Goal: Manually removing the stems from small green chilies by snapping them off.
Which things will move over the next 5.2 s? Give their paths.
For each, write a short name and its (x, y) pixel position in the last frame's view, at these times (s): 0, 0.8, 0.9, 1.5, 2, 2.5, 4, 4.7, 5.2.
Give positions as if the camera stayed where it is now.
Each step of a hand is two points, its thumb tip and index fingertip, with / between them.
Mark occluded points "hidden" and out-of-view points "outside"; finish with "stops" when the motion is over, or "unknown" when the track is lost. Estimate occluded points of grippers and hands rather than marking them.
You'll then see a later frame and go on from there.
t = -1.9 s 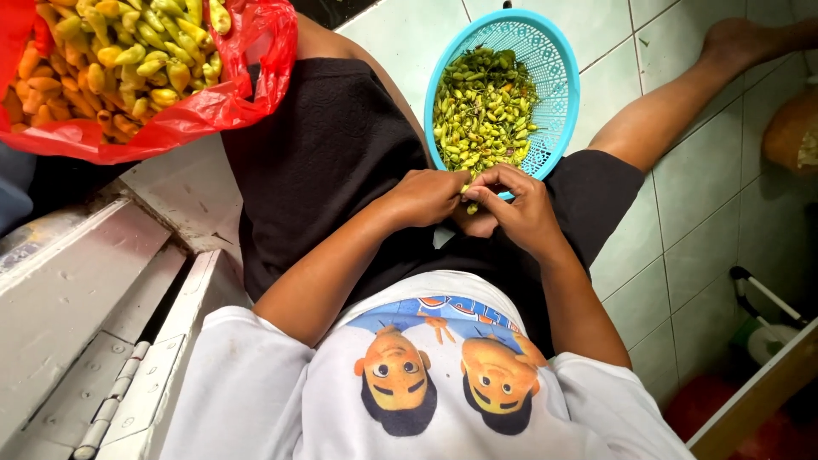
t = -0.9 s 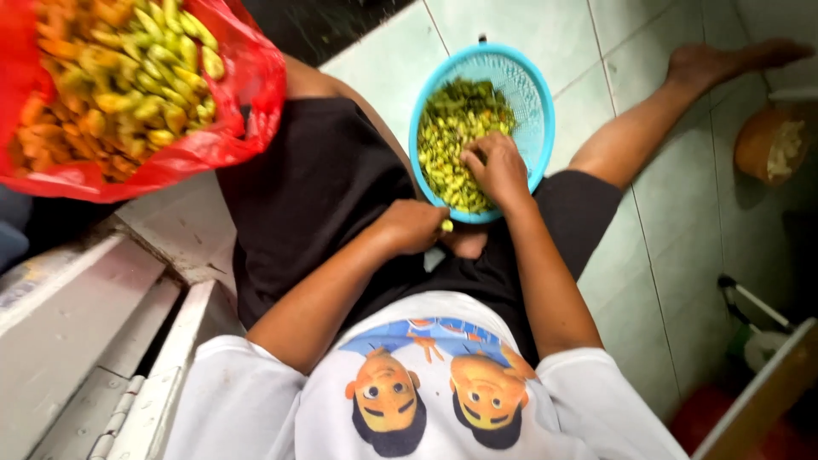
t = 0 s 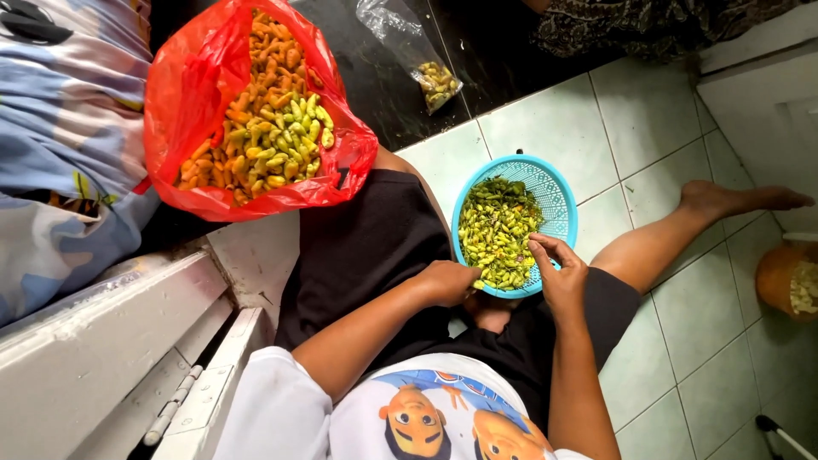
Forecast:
handful of small green chilies: (478, 284) hidden hidden hidden hidden (491, 266) hidden hidden hidden
left hand: (473, 291)/(476, 281) (480, 266)/(483, 252) (477, 264)/(483, 250) (474, 266)/(479, 254) (473, 268)/(491, 247) (484, 274)/(488, 261) (459, 233)/(471, 228) (479, 256)/(491, 245) (478, 273)/(485, 279)
right hand: (530, 243)/(533, 238) (490, 268)/(496, 273) (496, 264)/(501, 271) (487, 261)/(490, 264) (501, 258)/(498, 273) (516, 236)/(486, 229) (499, 241)/(502, 230) (511, 258)/(512, 244) (486, 277)/(488, 275)

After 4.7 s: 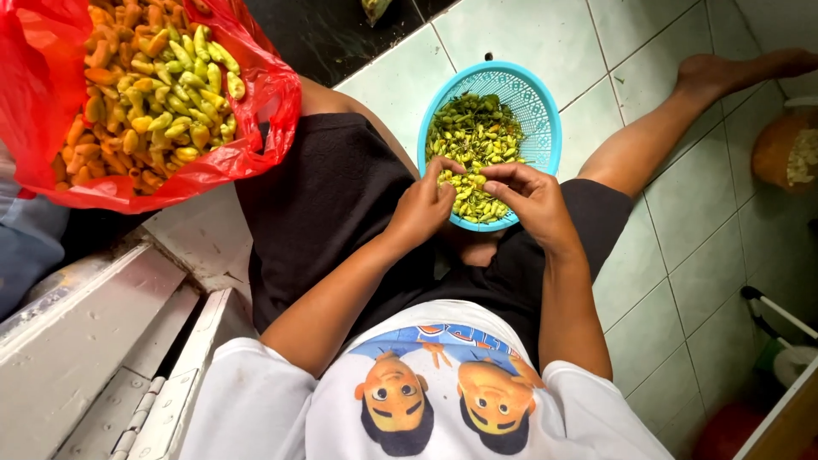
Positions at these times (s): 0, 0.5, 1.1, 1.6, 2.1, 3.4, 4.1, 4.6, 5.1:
left hand: (447, 188)/(459, 174) (449, 207)/(458, 212) (449, 207)/(455, 218) (449, 202)/(457, 209) (445, 201)/(460, 188) (442, 206)/(460, 192) (446, 209)/(457, 190) (446, 219)/(446, 209) (447, 233)/(448, 228)
right hand: (482, 186)/(482, 170) (456, 213)/(458, 210) (485, 155)/(491, 150) (489, 191)/(487, 181) (466, 198)/(473, 195) (491, 145)/(499, 138) (476, 205)/(477, 194) (449, 224)/(452, 218) (453, 232)/(463, 234)

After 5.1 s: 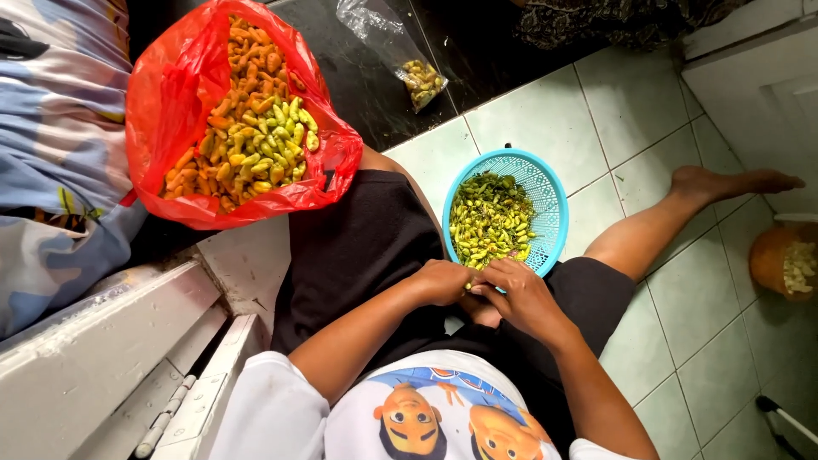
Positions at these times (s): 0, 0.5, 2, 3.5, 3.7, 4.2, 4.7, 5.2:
left hand: (464, 293)/(465, 288) (465, 287)/(476, 274) (464, 293)/(472, 283) (463, 291)/(476, 274) (463, 287)/(474, 269) (463, 296)/(462, 296) (465, 300)/(467, 295) (468, 289)/(473, 287)
right hand: (474, 285)/(483, 287) (524, 220)/(530, 201) (514, 246)/(516, 247) (486, 283)/(489, 286) (479, 286)/(482, 288) (473, 288)/(475, 293) (485, 212)/(488, 201) (527, 228)/(526, 225)

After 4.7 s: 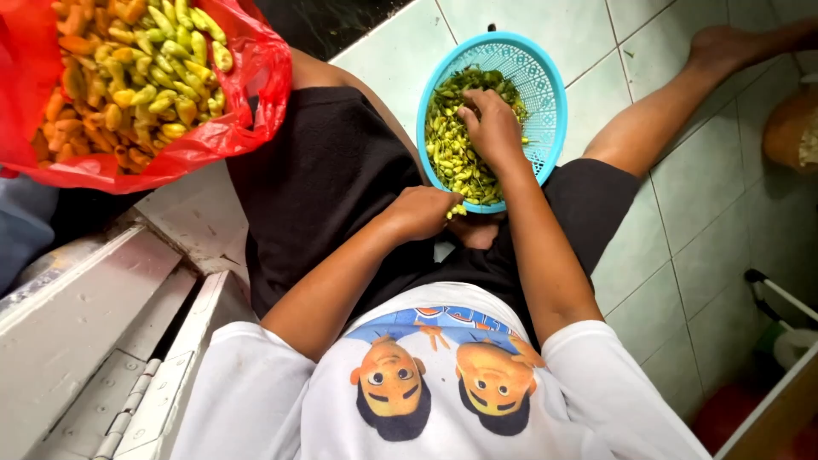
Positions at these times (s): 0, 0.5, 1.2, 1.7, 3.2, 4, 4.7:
handful of small green chilies: (456, 210) (459, 200) (460, 194) (458, 187) (459, 192) hidden hidden
left hand: (447, 219)/(450, 213) (449, 208)/(454, 205) (447, 201)/(466, 187) (451, 188)/(470, 164) (462, 192)/(458, 206) (220, 79)/(196, 18) (460, 174)/(457, 163)
right hand: (462, 109)/(465, 93) (513, 125)/(512, 121) (491, 123)/(495, 111) (473, 192)/(474, 180) (476, 105)/(479, 105) (498, 155)/(501, 149) (467, 188)/(470, 186)

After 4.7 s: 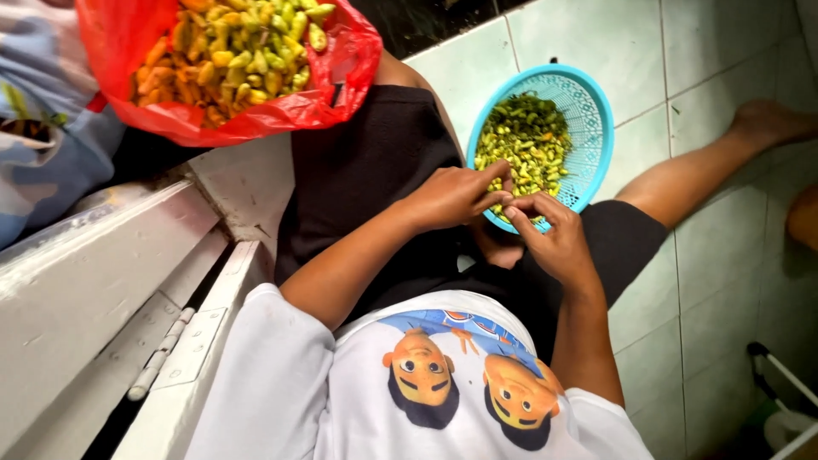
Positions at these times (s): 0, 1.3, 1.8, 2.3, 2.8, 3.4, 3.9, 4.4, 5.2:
blue plastic colander of green chilies: (539, 149) (539, 149) (539, 149) (539, 149) (539, 149) (539, 149) (524, 152) (509, 147) (501, 149)
small green chili: hidden hidden hidden (492, 171) (460, 104) hidden hidden hidden hidden
left hand: (505, 196)/(502, 186) (484, 209)/(478, 216) (480, 201)/(487, 206) (493, 170)/(497, 174) (491, 172)/(491, 167) (489, 175)/(494, 176) (475, 176)/(483, 180) (459, 165)/(465, 171) (450, 162)/(456, 166)
right hand: (507, 211)/(509, 209) (276, 38)/(255, 23) (273, 38)/(266, 23) (484, 191)/(496, 167) (502, 142)/(510, 105) (491, 326)/(467, 303) (512, 346)/(487, 330) (505, 333)/(482, 320) (650, 86)/(665, 80)

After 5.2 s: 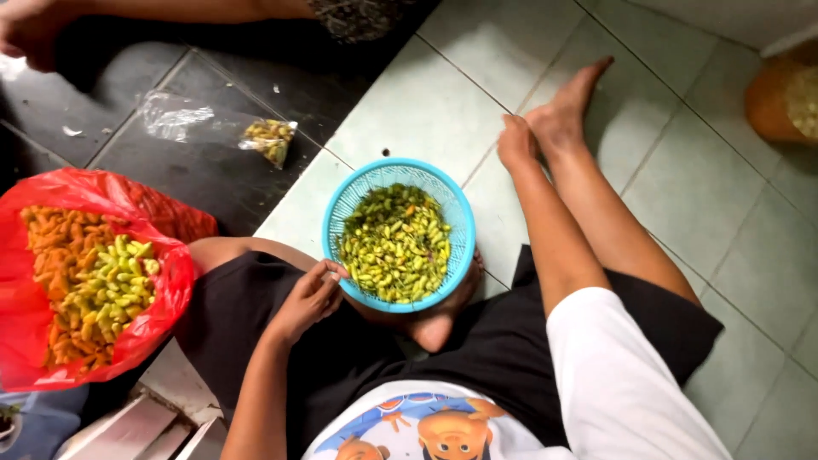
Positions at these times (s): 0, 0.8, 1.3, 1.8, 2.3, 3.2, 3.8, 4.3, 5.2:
blue plastic colander of green chilies: (399, 235) (419, 227) (415, 233) (415, 245) (415, 244) (412, 241) stops
left hand: (338, 275)/(348, 274) (364, 272)/(375, 271) (362, 279)/(373, 281) (363, 283)/(374, 282) (360, 284)/(373, 283) (359, 285)/(369, 285) (362, 286)/(371, 287) (363, 289)/(371, 290) (380, 325)/(383, 320)
right hand: (520, 113)/(533, 99) (510, 161)/(513, 145) (440, 165)/(466, 139) (472, 142)/(514, 119) (424, 270)/(419, 254) (428, 239)/(419, 216) (385, 246)/(392, 235) (389, 291)/(388, 281) (379, 309)/(386, 306)

